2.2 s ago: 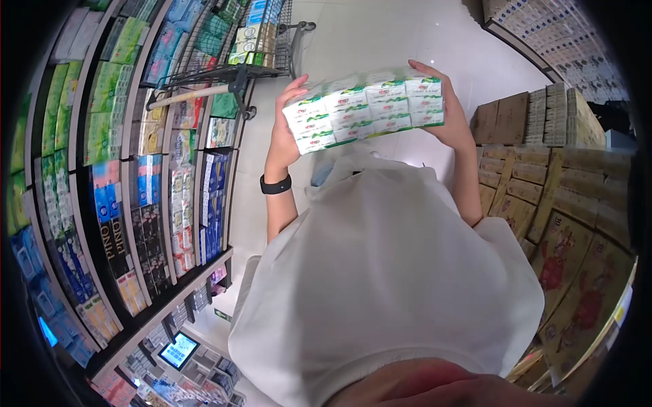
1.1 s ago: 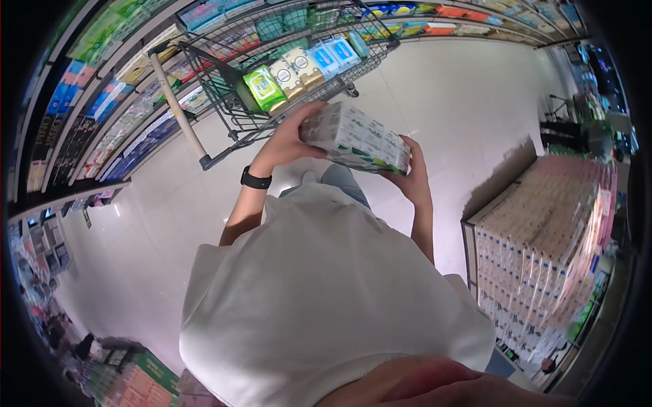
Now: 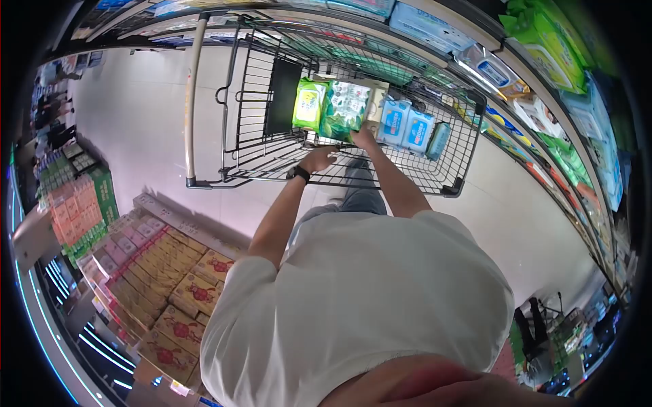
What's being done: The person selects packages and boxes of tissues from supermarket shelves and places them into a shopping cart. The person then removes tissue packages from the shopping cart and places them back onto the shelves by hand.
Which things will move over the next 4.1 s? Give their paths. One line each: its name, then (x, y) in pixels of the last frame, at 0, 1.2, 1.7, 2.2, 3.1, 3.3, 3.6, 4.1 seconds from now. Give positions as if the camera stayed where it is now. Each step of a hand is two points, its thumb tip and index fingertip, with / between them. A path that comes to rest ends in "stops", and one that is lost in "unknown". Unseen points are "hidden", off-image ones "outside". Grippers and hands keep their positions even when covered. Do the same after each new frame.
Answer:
metal shopping cart: (336, 117) (282, 144) (240, 137) (215, 125) (230, 99) (211, 101) stops
white tissue pack with green leaves: (344, 110) (227, 101) stops
left hand: (337, 160)/(337, 150) (269, 185)/(273, 181) (219, 166)/(222, 161) (272, 194)/(270, 183) (295, 179)/(277, 162) (298, 124)/(294, 111) outside outside
right hand: (350, 130)/(363, 120) (344, 216)/(350, 216) (313, 214)/(317, 211) (307, 224)/(303, 205) (431, 209)/(428, 207) (440, 149)/(436, 147) outside outside

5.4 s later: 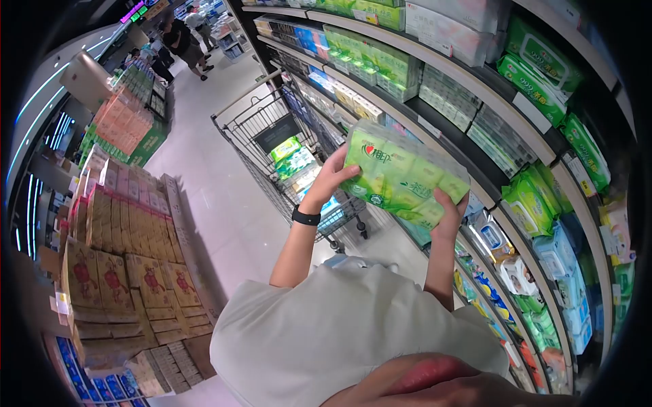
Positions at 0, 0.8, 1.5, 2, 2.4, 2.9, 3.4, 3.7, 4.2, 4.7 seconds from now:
green tissue multipack: (404, 178) (232, 265) (203, 351) (243, 399) (238, 393) (241, 350) (279, 213) (282, 185) (303, 171) (309, 178)
left hand: (360, 167)/(344, 125) (208, 269)/(206, 221) (176, 328)/(162, 308) (210, 386)/(206, 374) (207, 380)/(209, 366) (209, 334)/(208, 312) (261, 192)/(270, 194) (263, 165)/(269, 171) (296, 163)/(302, 167) (295, 176)/(299, 183)
right hand: (436, 191)/(456, 168) (235, 310)/(258, 286) (234, 396)/(233, 393) outside outside (242, 390)/(258, 394) (285, 210)/(298, 212) (288, 183)/(297, 190) (280, 210)/(285, 214) (282, 217)/(287, 217)

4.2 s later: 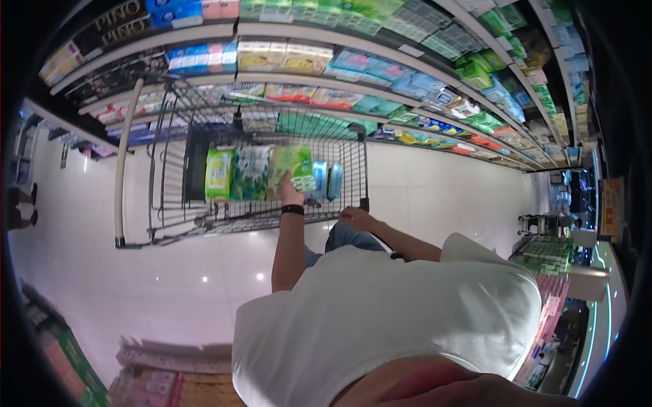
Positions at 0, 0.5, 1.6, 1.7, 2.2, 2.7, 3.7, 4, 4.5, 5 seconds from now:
metal shopping cart: (255, 165) (253, 169) (249, 167) (241, 156) stops
green tissue multipack: (293, 170) (287, 173) (285, 160) (287, 156) (279, 149) stops
green tissue multipack: hidden (362, 1) (362, 1) (362, 1) (360, 4) (374, 7) (390, 184) (419, 247) (387, 342) (401, 328)
left hand: (288, 170)/(291, 168) (283, 186)/(286, 188) (280, 178)/(281, 178) (279, 167)/(276, 168) outside (365, 14)/outside (364, 204)/(359, 144) (388, 254)/(406, 212) (355, 338)/(364, 319) (376, 316)/(375, 308)
right hand: (340, 220)/(341, 218) (339, 224)/(339, 219) (348, 209)/(345, 199) (350, 195)/(346, 184) (395, 8)/(401, 2) (407, 25)/(416, 12) (432, 208)/(454, 178) (451, 278)/(477, 257) (412, 370)/(427, 354) (416, 339)/(431, 330)

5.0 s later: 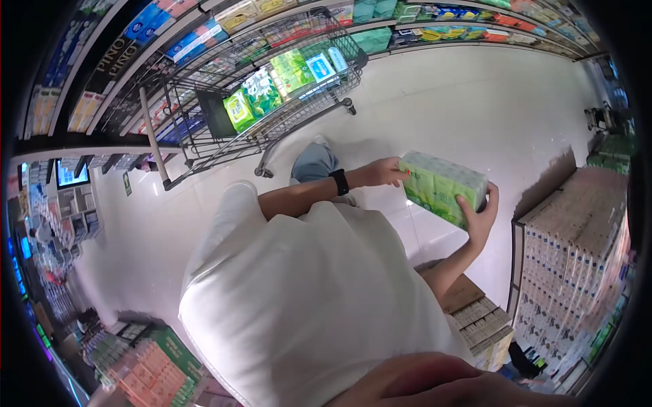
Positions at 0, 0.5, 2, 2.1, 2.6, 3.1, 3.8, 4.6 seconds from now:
green tissue multipack: (442, 189) (318, 20) (319, 65) stops
green tissue multipack: hidden hidden outside outside outside (309, 4) (411, 96) (210, 83)
left hand: (407, 177)/(408, 172) (283, 83)/(282, 81) outside outside outside (272, 5)/outside (376, 92)/(380, 90) (216, 133)/(220, 134)
right hand: (460, 197)/(478, 184) (325, 23)/(325, 4) outside outside outside outside (439, 92)/(432, 96) (210, 88)/(204, 74)

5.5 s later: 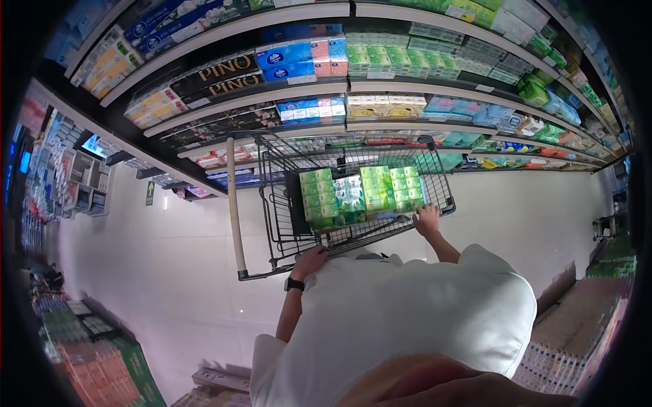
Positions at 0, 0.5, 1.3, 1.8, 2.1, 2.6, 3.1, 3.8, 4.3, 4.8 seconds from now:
metal shopping cart: (341, 198) (331, 213) (263, 233) (222, 233) (210, 236) (204, 236) stops
long blue and pink tissue pack: (302, 53) (302, 53) (302, 53) (302, 53) (302, 53) (302, 53) (302, 53) (305, 58) (324, 64) (366, 116)
left hand: (327, 254)/(327, 249) (312, 268)/(305, 273) (249, 283)/(249, 284) (246, 283)/(244, 285) (243, 278)/(241, 279) (254, 273)/(249, 273) (275, 72)/(275, 63) (278, 59)/(270, 45) (302, 83)/(288, 75) (363, 150)/(357, 129)
right hand: (415, 214)/(419, 211) (407, 241)/(410, 241) (322, 276)/(331, 274) (294, 280)/(298, 280) (287, 280)/(280, 277) (347, 156)/(344, 152) (355, 60)/(356, 52) (339, 60)/(347, 49) (362, 53)/(364, 45) (383, 112)/(363, 116)

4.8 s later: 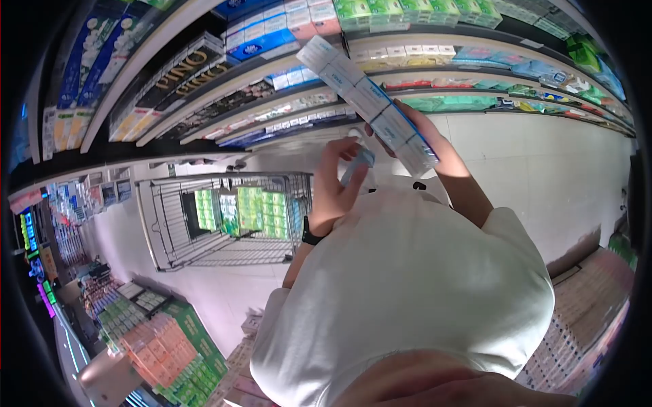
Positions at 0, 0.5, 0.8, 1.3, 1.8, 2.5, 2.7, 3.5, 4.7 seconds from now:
metal shopping cart: (229, 219) (229, 219) (229, 219) (229, 219) (229, 219) (213, 220) (211, 226) (201, 238) (155, 236)
long blue and pink tissue pack: (369, 105) (352, 253) (297, 280) (242, 358) (203, 295) (189, 233) stops
left hand: (364, 168)/(353, 141) (310, 267)/(289, 245) (279, 307)/(255, 303) (259, 362)/(252, 362) (218, 315)/(211, 312) (207, 273)/(210, 266) (210, 275)/(212, 264) (208, 276)/(210, 261) (161, 148)/(153, 140)
right hand: (393, 100)/(365, 105) (378, 229)/(356, 237) (302, 234)/(294, 248) (245, 329)/(262, 330) (210, 286)/(214, 281) (222, 222)/(225, 217) (236, 250)/(241, 247) (254, 291)/(254, 273) (350, 201)/(350, 202)

